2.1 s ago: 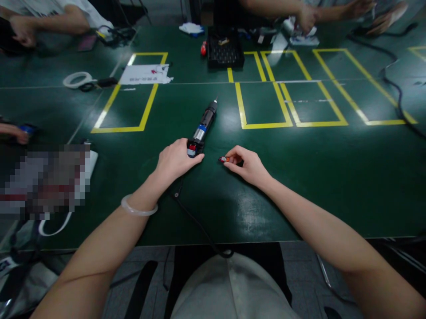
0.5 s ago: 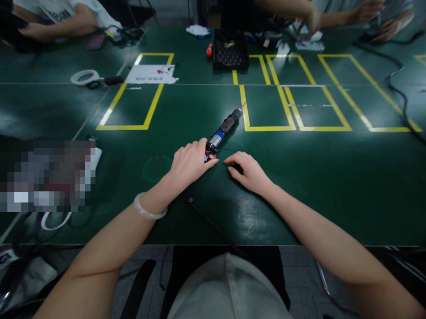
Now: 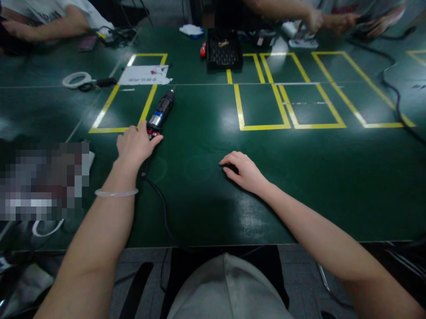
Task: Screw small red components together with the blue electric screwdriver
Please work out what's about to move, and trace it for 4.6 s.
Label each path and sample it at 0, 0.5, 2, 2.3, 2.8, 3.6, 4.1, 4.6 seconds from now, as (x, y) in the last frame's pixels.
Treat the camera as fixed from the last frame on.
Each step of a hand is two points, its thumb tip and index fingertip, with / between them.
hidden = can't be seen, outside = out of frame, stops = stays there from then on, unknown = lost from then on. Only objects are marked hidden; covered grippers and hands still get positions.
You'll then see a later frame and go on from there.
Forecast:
black and blue electric screwdriver: (159, 113) (147, 111) (146, 115) (146, 115) (146, 115) (146, 115) (157, 116) (165, 117)
small red switch component: (155, 135) (146, 131) (221, 164) stops
left hand: (165, 134)/(146, 126) (153, 131)/(143, 131) (222, 169)/(221, 169) (222, 171)/(221, 165) (219, 168)/(217, 163) (219, 165)/(215, 164) unknown
right hand: (225, 169)/(220, 168) (225, 169)/(220, 168) (221, 168)/(221, 159) stops

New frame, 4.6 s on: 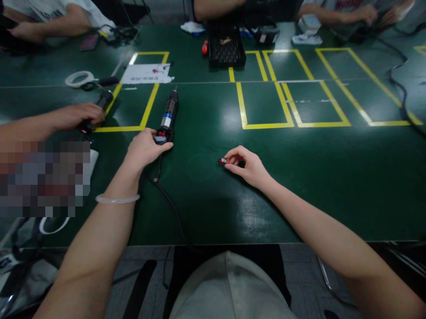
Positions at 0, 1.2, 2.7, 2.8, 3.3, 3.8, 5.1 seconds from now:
black and blue electric screwdriver: (168, 116) (226, 140) (226, 140) (226, 140) (226, 140) (227, 140) (214, 134)
small red switch component: (224, 161) (224, 163) (219, 165) (219, 165) (219, 163) (219, 163) (206, 155)
left hand: (172, 144)/(158, 136) (214, 171)/(209, 155) (219, 169)/(210, 153) (220, 168)/(209, 153) (219, 166)/(209, 154) (220, 166)/(208, 154) (208, 159)/(198, 145)
right hand: (226, 166)/(226, 160) (226, 168)/(227, 167) (223, 166)/(218, 166) (223, 166)/(218, 166) (224, 165)/(224, 167) (224, 165)/(226, 167) (232, 162)/(231, 163)

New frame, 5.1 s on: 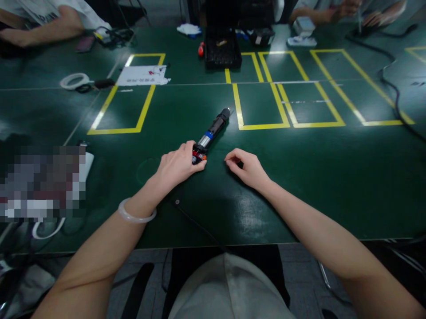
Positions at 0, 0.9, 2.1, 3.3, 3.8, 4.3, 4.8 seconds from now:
black and blue electric screwdriver: (210, 136) (150, 112) (153, 114) (152, 113) (160, 117) (212, 136) (224, 143)
small red switch component: (202, 157) (145, 128) (221, 161) (221, 163) (224, 160) (222, 163) (220, 167)
left hand: (205, 161)/(194, 146) (149, 128)/(143, 127) (221, 166)/(219, 164) (159, 139)/(144, 128) (168, 146)/(159, 134) (207, 168)/(201, 146) (215, 176)/(211, 154)
right hand: (228, 163)/(227, 165) (228, 164)/(226, 166) (221, 167)/(222, 156) (221, 168)/(224, 163) (222, 164)/(225, 161) (221, 168)/(224, 165) (220, 173)/(224, 168)

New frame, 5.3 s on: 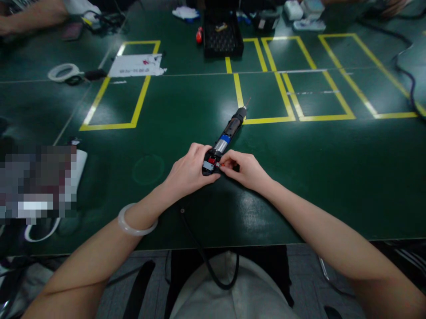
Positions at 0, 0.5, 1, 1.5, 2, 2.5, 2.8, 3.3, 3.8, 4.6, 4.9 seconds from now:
black and blue electric screwdriver: (225, 139) (225, 139) (211, 130) (151, 107) (137, 104) (132, 107) stops
small red switch component: (219, 165) (219, 162) (203, 153) (149, 129) (139, 127) (196, 151) (214, 167) (218, 161) (219, 161) stops
left hand: (217, 174)/(212, 151) (221, 166)/(211, 151) (206, 157)/(195, 139) (159, 131)/(142, 119) (146, 127)/(136, 125) (196, 144)/(202, 137) (216, 162)/(223, 149) (219, 163)/(218, 164) (219, 166)/(218, 158) (159, 128)/(138, 111) (149, 124)/(135, 120)
right hand: (221, 169)/(223, 168) (223, 165)/(221, 163) (226, 163)/(224, 163) (225, 163)/(223, 164) (224, 164)/(222, 164) (221, 163)/(219, 159) (214, 170)/(216, 165) (219, 166)/(220, 157) (218, 166)/(221, 159) stops

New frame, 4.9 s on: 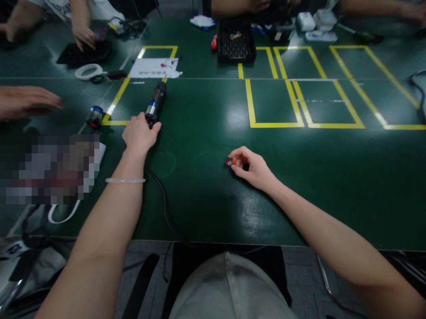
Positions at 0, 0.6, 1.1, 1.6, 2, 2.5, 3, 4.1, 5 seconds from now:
black and blue electric screwdriver: (154, 105) (198, 120) (234, 138) (234, 138) (234, 138) (219, 128) (161, 104) stops
small red switch component: (230, 163) (229, 159) (229, 162) (227, 162) (225, 160) hidden hidden (208, 148) (229, 160)
left hand: (164, 123)/(151, 118) (199, 146)/(190, 131) (225, 166)/(222, 148) (226, 167)/(224, 148) (228, 163)/(224, 145) (208, 151)/(205, 133) (164, 124)/(153, 112) (209, 143)/(214, 140) (230, 158)/(227, 162)

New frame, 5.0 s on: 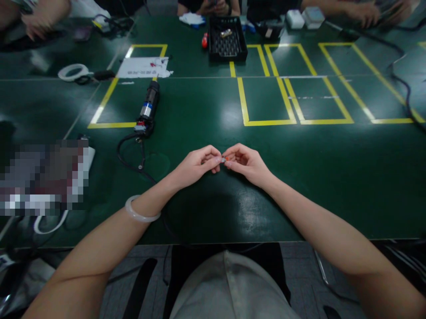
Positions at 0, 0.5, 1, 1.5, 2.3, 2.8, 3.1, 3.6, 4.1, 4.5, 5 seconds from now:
black and blue electric screwdriver: (148, 106) (148, 106) (148, 106) (148, 106) (149, 106) (203, 123) (228, 137) (230, 138) (231, 137) (230, 137) (188, 115)
small red switch component: (223, 159) (221, 159) (223, 159) (225, 160) (223, 162) (225, 161) (226, 160) (224, 161) (221, 162) (220, 159) (182, 134)
left hand: (223, 158)/(221, 162) (222, 163)/(222, 161) (223, 164)/(223, 159) (214, 152)/(212, 150) (154, 129)/(141, 119) (198, 150)/(192, 132) (217, 164)/(215, 145) (220, 167)/(219, 146) (224, 168)/(220, 146) (222, 163)/(217, 147) (187, 139)/(178, 125)

